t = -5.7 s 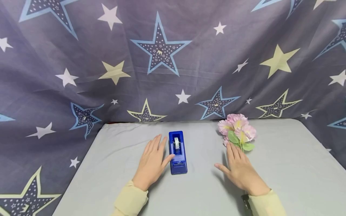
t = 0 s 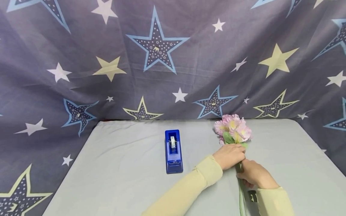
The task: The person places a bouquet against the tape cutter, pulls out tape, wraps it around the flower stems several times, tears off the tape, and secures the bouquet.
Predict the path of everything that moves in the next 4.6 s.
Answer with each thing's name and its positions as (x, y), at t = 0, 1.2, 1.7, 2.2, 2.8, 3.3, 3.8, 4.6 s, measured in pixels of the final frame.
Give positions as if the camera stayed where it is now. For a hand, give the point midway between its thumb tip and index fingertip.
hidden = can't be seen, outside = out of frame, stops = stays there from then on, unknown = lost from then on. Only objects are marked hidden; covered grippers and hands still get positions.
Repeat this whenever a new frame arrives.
pink flower bouquet: (234, 132) (230, 128) (227, 125) (225, 122) (218, 120) (215, 120) (207, 121) (193, 122)
left hand: (236, 161) (234, 156) (232, 153) (230, 152) (226, 150) (224, 150) (220, 149) (210, 148)
right hand: (234, 174) (233, 174) (233, 174) (231, 172) (229, 171) (228, 171) (227, 168) (219, 166)

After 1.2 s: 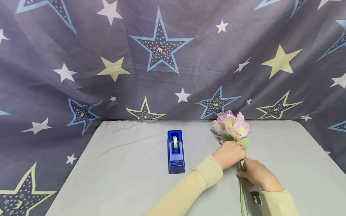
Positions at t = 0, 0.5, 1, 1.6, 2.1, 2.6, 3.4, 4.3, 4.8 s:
pink flower bouquet: (233, 129) (230, 125) (228, 123) (221, 121) (218, 121) (209, 121) (196, 122) (181, 126) (173, 133)
left hand: (236, 157) (234, 154) (233, 153) (229, 151) (226, 150) (223, 150) (213, 148) (200, 147) (195, 148)
right hand: (236, 174) (235, 174) (234, 173) (232, 171) (230, 171) (230, 169) (222, 166) (211, 159) (210, 158)

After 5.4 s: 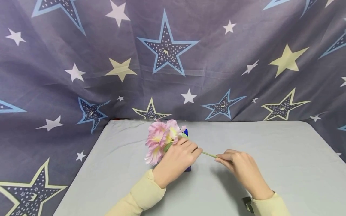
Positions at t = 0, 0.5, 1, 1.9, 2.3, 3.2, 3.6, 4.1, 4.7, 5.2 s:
pink flower bouquet: (164, 140) (155, 146) (147, 152) (139, 164) (139, 163) (139, 161) (139, 161) (139, 163) stops
left hand: (192, 150) (184, 154) (178, 157) (169, 168) (168, 169) (166, 168) stops
right hand: (211, 159) (205, 160) (200, 164) (195, 171) (194, 170) (193, 169) (193, 167) (192, 169) (191, 166) (184, 156)

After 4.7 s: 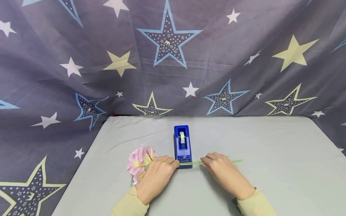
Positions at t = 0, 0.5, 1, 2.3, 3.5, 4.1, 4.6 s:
right hand: (197, 162) (190, 152) (180, 156) (179, 152) (179, 152) (178, 156) (180, 160)

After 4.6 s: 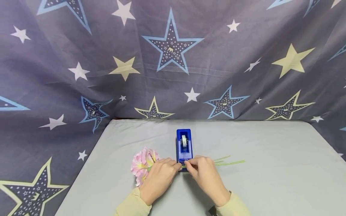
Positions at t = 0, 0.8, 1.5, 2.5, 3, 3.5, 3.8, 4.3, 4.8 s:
right hand: (181, 163) (179, 166) (181, 168) (179, 174) (181, 176) (182, 172) (184, 173) (185, 172) (185, 166)

